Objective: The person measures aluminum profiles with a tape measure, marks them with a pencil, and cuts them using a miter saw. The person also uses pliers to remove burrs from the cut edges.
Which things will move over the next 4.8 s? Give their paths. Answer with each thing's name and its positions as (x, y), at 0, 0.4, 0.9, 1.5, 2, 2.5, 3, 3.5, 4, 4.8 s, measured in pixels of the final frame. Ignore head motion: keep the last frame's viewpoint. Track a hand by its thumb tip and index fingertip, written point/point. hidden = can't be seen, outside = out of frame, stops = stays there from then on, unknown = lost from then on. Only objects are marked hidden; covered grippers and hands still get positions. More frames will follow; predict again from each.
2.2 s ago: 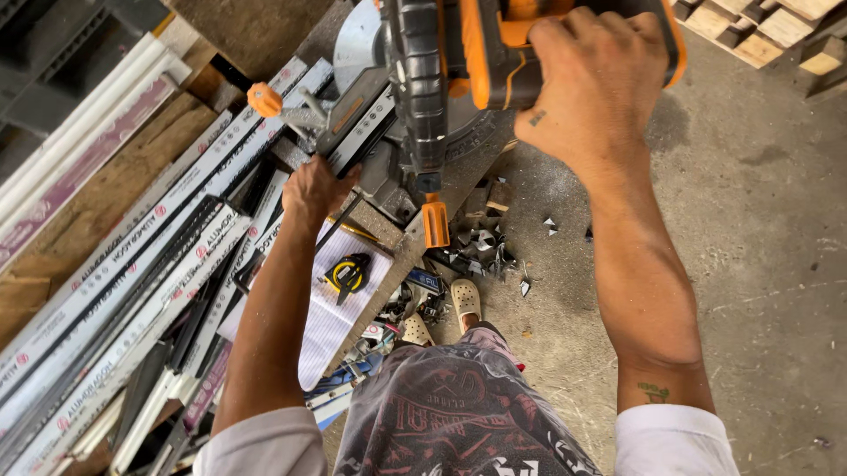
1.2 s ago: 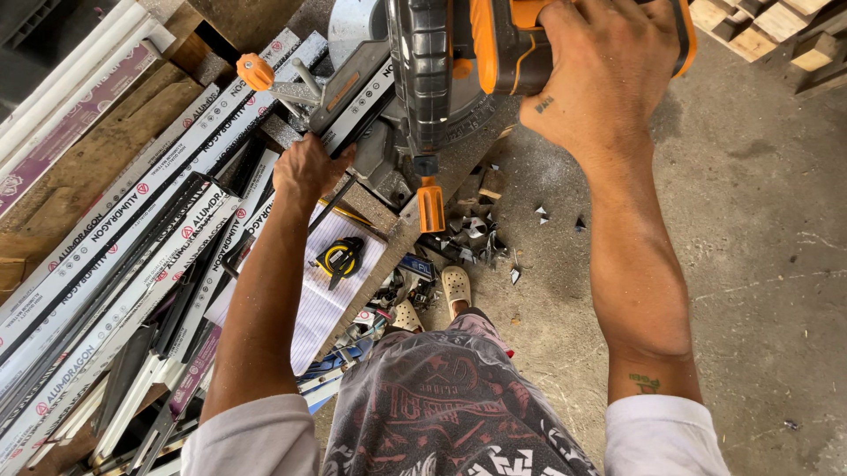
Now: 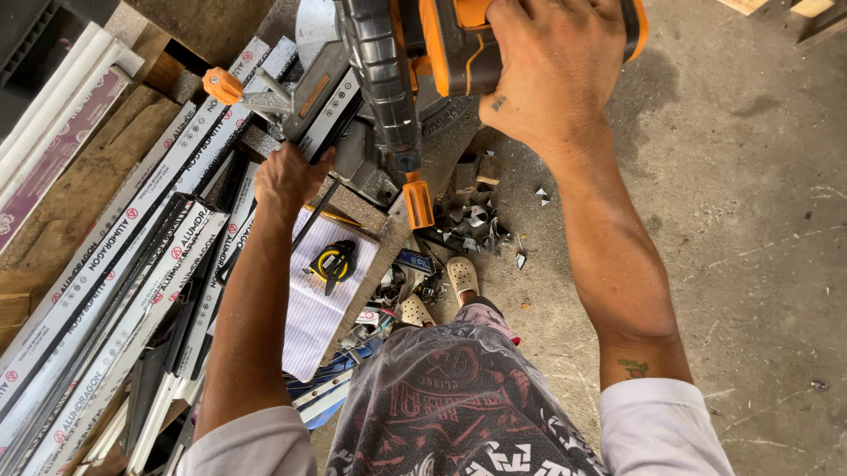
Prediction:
orange and black miter saw: (423, 63) (416, 63) (411, 64) (410, 66) (411, 68) (411, 69) stops
right hand: (519, 68)/(513, 47) (500, 78)/(498, 43) (493, 84)/(493, 48) (494, 81)/(492, 50) (493, 85)/(492, 51) (493, 83)/(492, 52) (494, 85)/(491, 54) (491, 87)/(486, 48) (491, 89)/(488, 53) (490, 92)/(488, 59)

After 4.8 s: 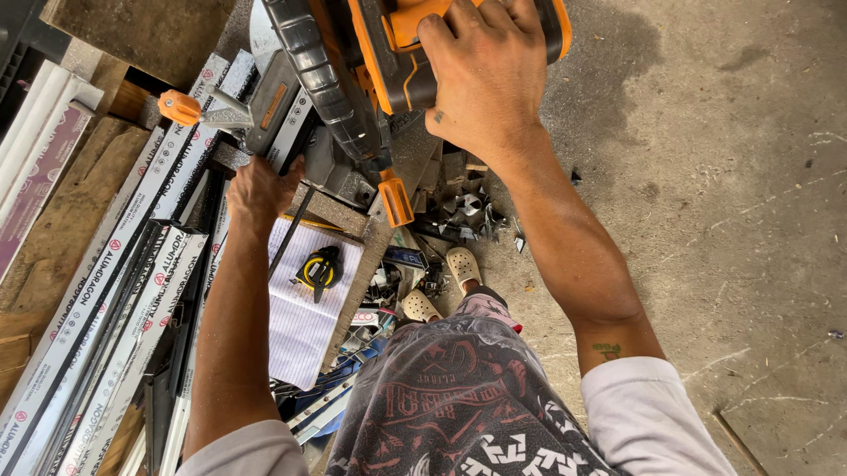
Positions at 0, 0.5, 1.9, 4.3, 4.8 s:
black aluminum profile with white label film: (290, 134) (290, 133) (287, 134) (322, 287) (322, 325)
left hand: (303, 162)/(269, 178) (303, 161)/(270, 179) (301, 162)/(268, 176) (328, 335)/(291, 328) (293, 361)/(246, 372)

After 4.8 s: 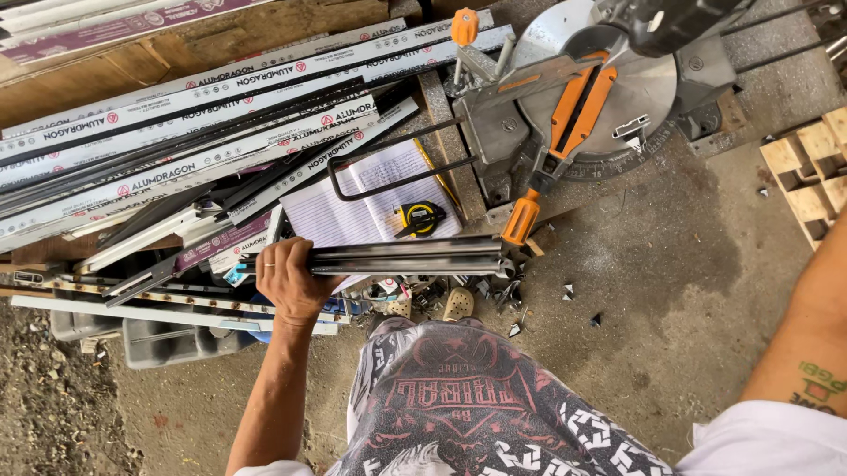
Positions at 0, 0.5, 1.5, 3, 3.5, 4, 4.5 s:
black aluminum profile with white label film: (390, 258) (383, 254) (429, 297) outside outside outside outside
left hand: (349, 265)/(308, 242) (351, 277)/(319, 250) (367, 305)/(384, 340) outside outside outside outside

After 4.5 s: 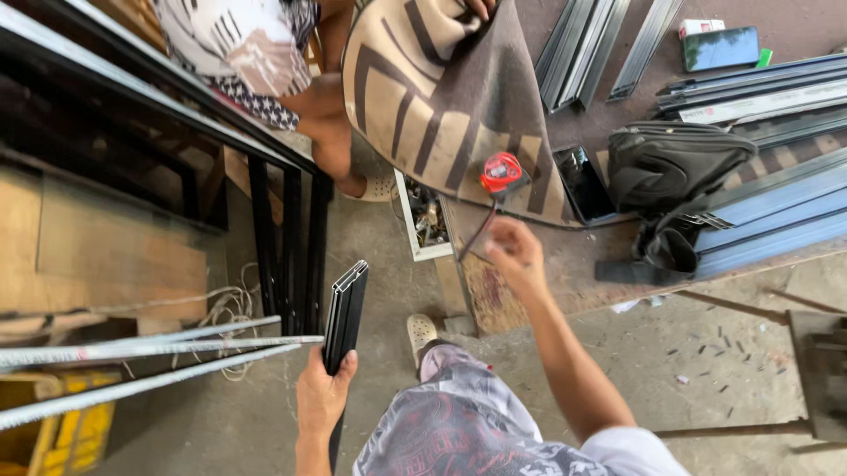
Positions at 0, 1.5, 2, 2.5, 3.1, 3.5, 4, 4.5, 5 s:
black aluminum profile with white label film: (340, 344) (271, 352) (273, 345) (269, 339) (258, 354) (267, 366) (261, 367) (289, 326) (324, 314)
pliers with yellow and black handles: hidden hidden hidden hidden hidden (415, 208) (405, 240) (388, 322) (389, 342)
left hand: (352, 353)/(330, 349) (278, 355)/(272, 363) (280, 350)/(270, 361) (275, 344)/(269, 355) (266, 356)/(255, 367) (278, 363)/(268, 375) (271, 365)/(259, 375) (294, 330)/(285, 327) (328, 326)/(318, 321)

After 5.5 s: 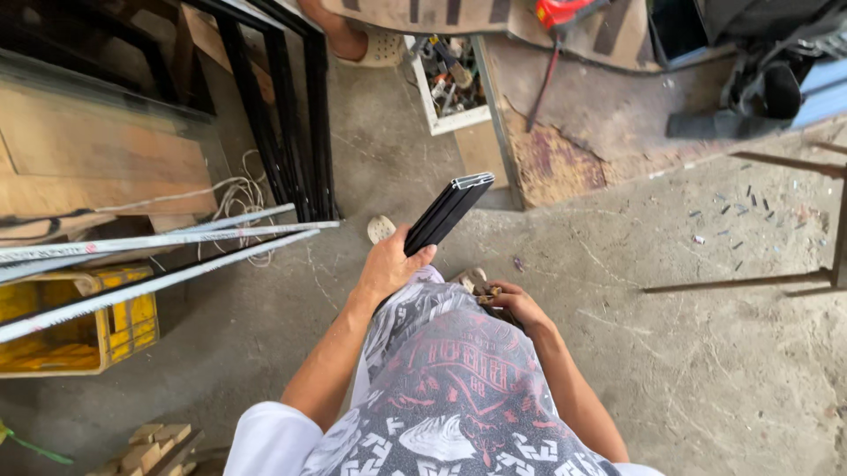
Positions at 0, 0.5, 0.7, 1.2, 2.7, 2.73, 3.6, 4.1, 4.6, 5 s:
black aluminum profile with white label film: (430, 230) (495, 233) (518, 216) (478, 202) (457, 185) (459, 185) (465, 182) (485, 195) (501, 205) (508, 207)
pliers with yellow and black handles: (484, 294) (560, 291) (598, 283) (657, 227) (606, 145) (598, 148) (593, 170) (602, 216) (608, 236) (615, 226)
left hand: (435, 249)/(416, 236) (498, 252)/(480, 228) (518, 240)/(500, 216) (486, 226)/(466, 204) (463, 205)/(446, 191) (464, 206)/(446, 192) (471, 203)/(455, 187) (485, 227)/(472, 199) (493, 239)/(485, 202) (498, 243)/(490, 209)
right hand: (489, 297)/(479, 279) (547, 301)/(560, 278) (582, 287)/(601, 289) (695, 240)/(675, 194) (613, 146)/(619, 132) (610, 148)/(615, 134) (576, 182)/(581, 184) (588, 227)/(596, 227) (594, 240)/(605, 243) (610, 216)/(618, 233)

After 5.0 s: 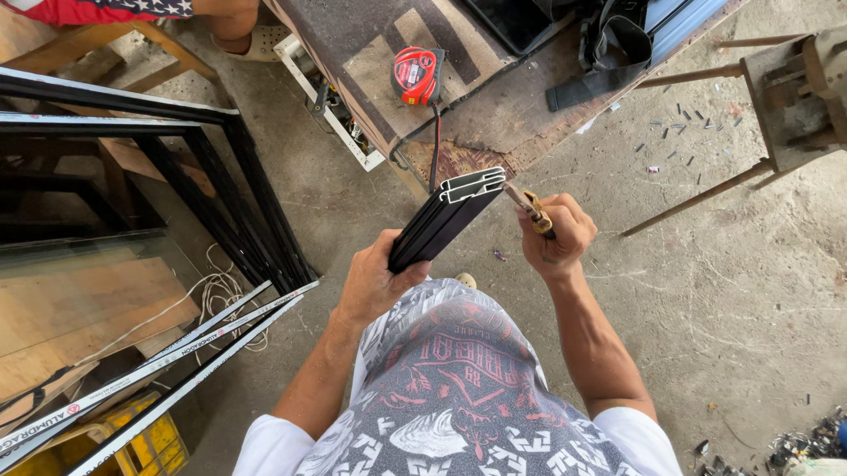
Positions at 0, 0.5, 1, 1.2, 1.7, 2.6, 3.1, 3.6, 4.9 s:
black aluminum profile with white label film: (429, 231) (427, 233) (430, 239) (432, 240) (424, 239) (404, 237) (401, 238) (403, 239) (351, 245)
pliers with yellow and black handles: (532, 209) (540, 215) (536, 223) (535, 225) (533, 226) (527, 221) (504, 235) (521, 232) (524, 222)
left hand: (432, 267)/(414, 239) (433, 263)/(411, 235) (437, 263)/(413, 239) (438, 268)/(415, 237) (426, 274)/(415, 248) (412, 251)/(385, 228) (408, 255)/(379, 228) (409, 258)/(380, 228) (379, 257)/(369, 229)
right hand: (518, 205)/(533, 216) (519, 211)/(529, 215) (517, 219)/(533, 226) (525, 216)/(537, 227) (514, 229)/(527, 228) (517, 231)/(526, 229) (503, 247)/(499, 254) (509, 248)/(529, 257) (533, 230)/(561, 228)

